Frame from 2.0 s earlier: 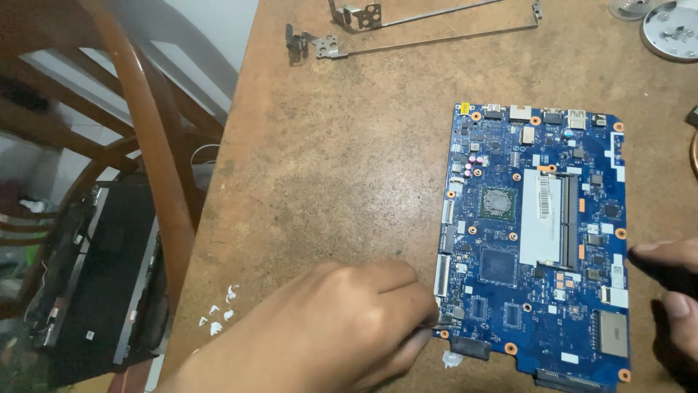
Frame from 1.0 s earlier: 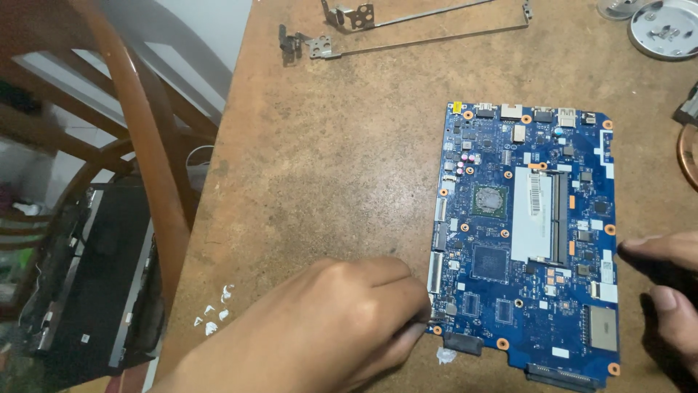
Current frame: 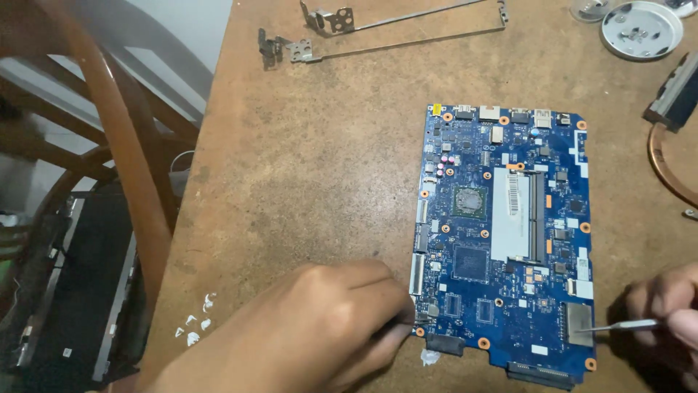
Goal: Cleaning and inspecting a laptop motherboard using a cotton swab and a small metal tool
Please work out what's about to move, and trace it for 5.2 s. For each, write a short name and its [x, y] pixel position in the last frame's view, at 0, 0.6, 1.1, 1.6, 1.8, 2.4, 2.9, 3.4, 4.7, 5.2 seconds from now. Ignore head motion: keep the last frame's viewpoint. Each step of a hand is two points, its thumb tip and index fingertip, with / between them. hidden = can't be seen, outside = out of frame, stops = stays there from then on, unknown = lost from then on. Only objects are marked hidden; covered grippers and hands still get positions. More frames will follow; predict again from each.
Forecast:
thin metal pry tool: [650, 324] [648, 292] [651, 280] [644, 283] [640, 285] [636, 282] [637, 281] [625, 294] [623, 297] [647, 290]
metal tweezers: [417, 323] [417, 321] [418, 322] [420, 322] [422, 323] [423, 330] [425, 332] [433, 328] [433, 327] [458, 295]
left hand: [402, 328]/[386, 328] [405, 330]/[389, 326] [402, 325]/[389, 322] [399, 326]/[388, 322] [402, 328]/[391, 323] [409, 331]/[395, 331] [410, 333]/[391, 331] [418, 332]/[406, 327] [420, 329]/[411, 323] [452, 296]/[440, 286]
right hand: [681, 315]/[650, 311] [674, 277]/[643, 284] [658, 260]/[631, 280] [668, 265]/[642, 277] [642, 272]/[625, 287] [646, 284]/[648, 311] [638, 295]/[646, 274] [617, 288]/[605, 311] [653, 282]/[624, 284] [644, 273]/[618, 282]

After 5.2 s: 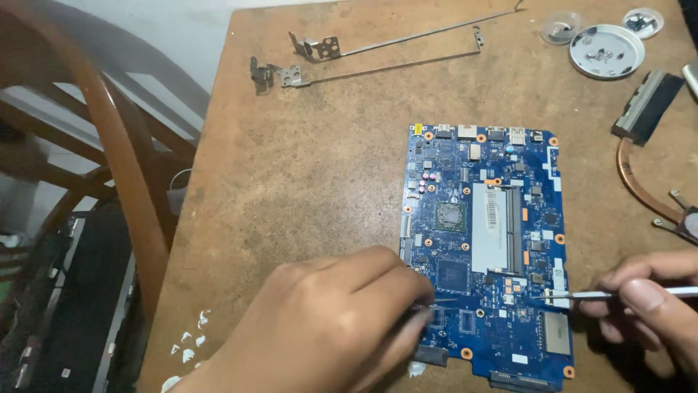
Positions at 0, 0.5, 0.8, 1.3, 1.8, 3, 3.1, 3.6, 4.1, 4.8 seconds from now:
thin metal pry tool: [628, 294] [598, 293] [599, 306] [605, 314] [615, 328] [613, 322] [614, 322] [612, 316] [607, 310] [608, 293]
metal tweezers: [434, 303] [460, 267] [456, 262] hidden hidden hidden hidden hidden hidden [475, 282]
left hand: [429, 304]/[418, 295] [453, 265]/[449, 258] [449, 257]/[445, 254] [451, 265]/[422, 282] [456, 277]/[418, 290] [453, 273]/[419, 290] [454, 276]/[419, 292] [453, 272]/[424, 286] [455, 275]/[447, 281] [467, 280]/[459, 275]
right hand: [624, 278]/[602, 287] [583, 287]/[565, 286] [584, 295]/[569, 289] [574, 300]/[562, 318] [569, 314]/[559, 328] [565, 308]/[555, 326] [568, 311]/[555, 320] [568, 300]/[557, 304] [559, 296]/[543, 315] [554, 293]/[537, 296]

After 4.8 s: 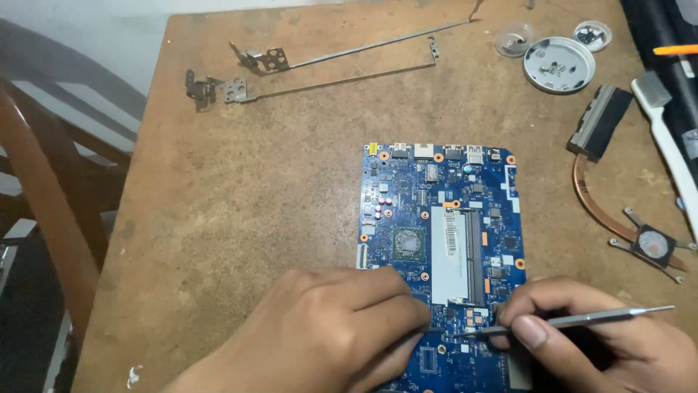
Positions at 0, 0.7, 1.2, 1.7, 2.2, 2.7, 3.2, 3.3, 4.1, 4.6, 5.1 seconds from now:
thin metal pry tool: [569, 321] [564, 318] [567, 313] [571, 310] [571, 313] [575, 318] [579, 312] [583, 324] [582, 313] stops
metal tweezers: [432, 329] [430, 338] [431, 338] [446, 339] [446, 340] [447, 342] [440, 330] [449, 350] [447, 349] [448, 335] [449, 338]
left hand: [424, 327]/[416, 321] [422, 341]/[419, 327] [422, 343]/[421, 331] [437, 341]/[416, 335] [432, 344]/[416, 335] [435, 341]/[419, 332] [432, 335]/[421, 326] [443, 355]/[418, 347] [441, 351]/[417, 345] [445, 343]/[425, 333] [446, 343]/[419, 334]
right hand: [517, 322]/[501, 324] [520, 316]/[505, 322] [521, 311]/[507, 320] [527, 308]/[511, 314] [527, 305]/[514, 322] [532, 310]/[518, 324] [537, 309]/[520, 323] [541, 317]/[524, 334] [540, 305]/[522, 323] [544, 296]/[523, 310] [543, 299]/[522, 314]

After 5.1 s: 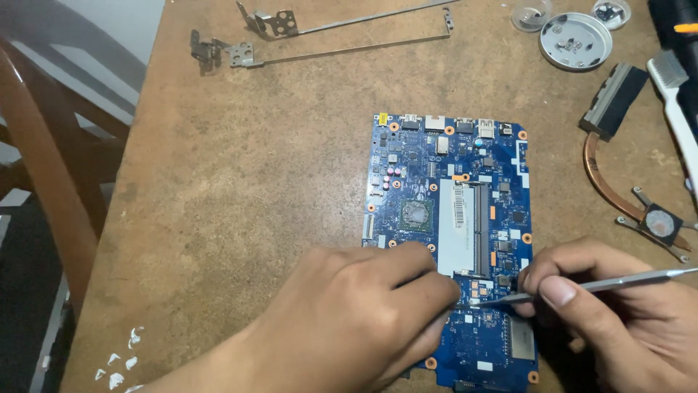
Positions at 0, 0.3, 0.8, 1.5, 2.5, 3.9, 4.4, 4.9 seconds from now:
left hand: [454, 312]/[427, 303] [455, 310]/[429, 302] [454, 312]/[432, 299] [453, 313]/[430, 301] [453, 311]/[429, 305] [458, 305]/[442, 301] stops
right hand: [550, 276]/[527, 291] [549, 274]/[526, 290] [548, 274]/[527, 286] [550, 273]/[528, 286] [551, 273]/[528, 288] [561, 269]/[537, 287] [560, 266]/[535, 281] [554, 274]/[533, 295]

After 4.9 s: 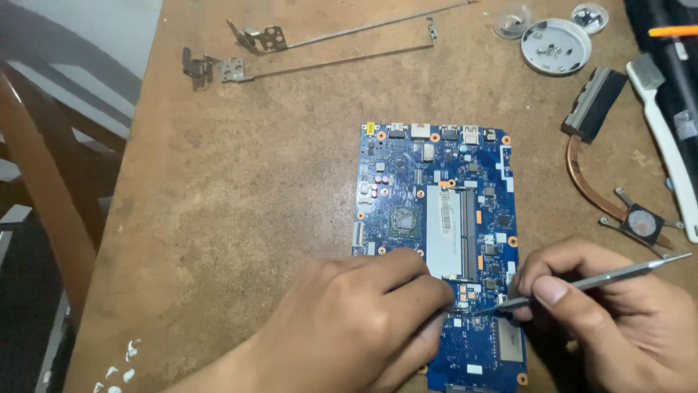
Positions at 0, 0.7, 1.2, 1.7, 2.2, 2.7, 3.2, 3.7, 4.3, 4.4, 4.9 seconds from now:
thin metal pry tool: [581, 285] [577, 283] [575, 281] [576, 282] [573, 278] [573, 283] [576, 282] [579, 280] [594, 268] [595, 261] [597, 254]
metal tweezers: [452, 309] [453, 308] [451, 305] [448, 302] [454, 314] [449, 306] [446, 307] [451, 319] [355, 257] [359, 262] [417, 275]
left hand: [444, 313]/[430, 305] [445, 315]/[429, 306] [443, 311]/[421, 306] [438, 309]/[427, 303] [443, 319]/[433, 309] [439, 312]/[429, 304] [440, 314]/[428, 306] [442, 323]/[431, 314] [371, 263]/[369, 252] [373, 269]/[371, 257] [412, 273]/[403, 265]
right hand: [538, 275]/[519, 297] [535, 271]/[518, 290] [536, 269]/[518, 291] [537, 272]/[517, 290] [536, 268]/[517, 285] [536, 273]/[517, 289] [538, 270]/[518, 289] [543, 269]/[520, 289] [589, 239]/[567, 267] [593, 230]/[575, 258] [582, 239]/[574, 253]

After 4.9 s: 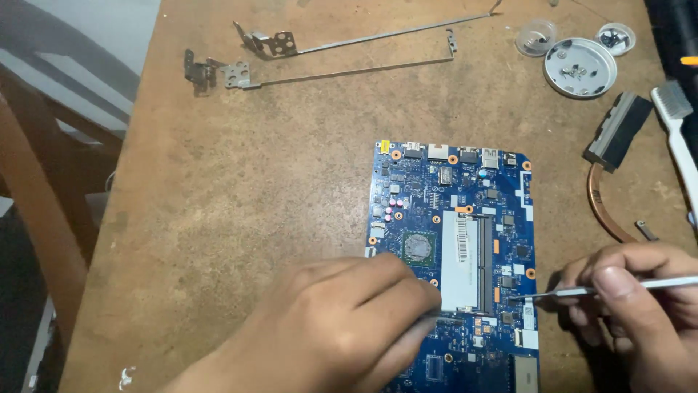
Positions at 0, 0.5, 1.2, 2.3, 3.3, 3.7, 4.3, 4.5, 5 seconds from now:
thin metal pry tool: [617, 288] [612, 301] [624, 298] [617, 301] [618, 301] [635, 293] [630, 296] [636, 293] [625, 285]
metal tweezers: [438, 317] [466, 320] [493, 313] [500, 310] [498, 309] [502, 306] [509, 302] [500, 302] hidden
left hand: [434, 315]/[423, 304] [453, 313]/[441, 317] [481, 305]/[454, 315] [495, 312]/[465, 315] [491, 312]/[464, 311] [499, 309]/[477, 309] [491, 311]/[470, 307] [489, 316]/[467, 304] [476, 299]/[459, 295]
right hand: [603, 272]/[592, 284] [581, 283]/[568, 294] [583, 280]/[569, 299] [570, 282]/[556, 294] [572, 284]/[554, 297] [596, 271]/[566, 293] [586, 274]/[561, 296] [586, 271]/[564, 291] [580, 263]/[555, 285]

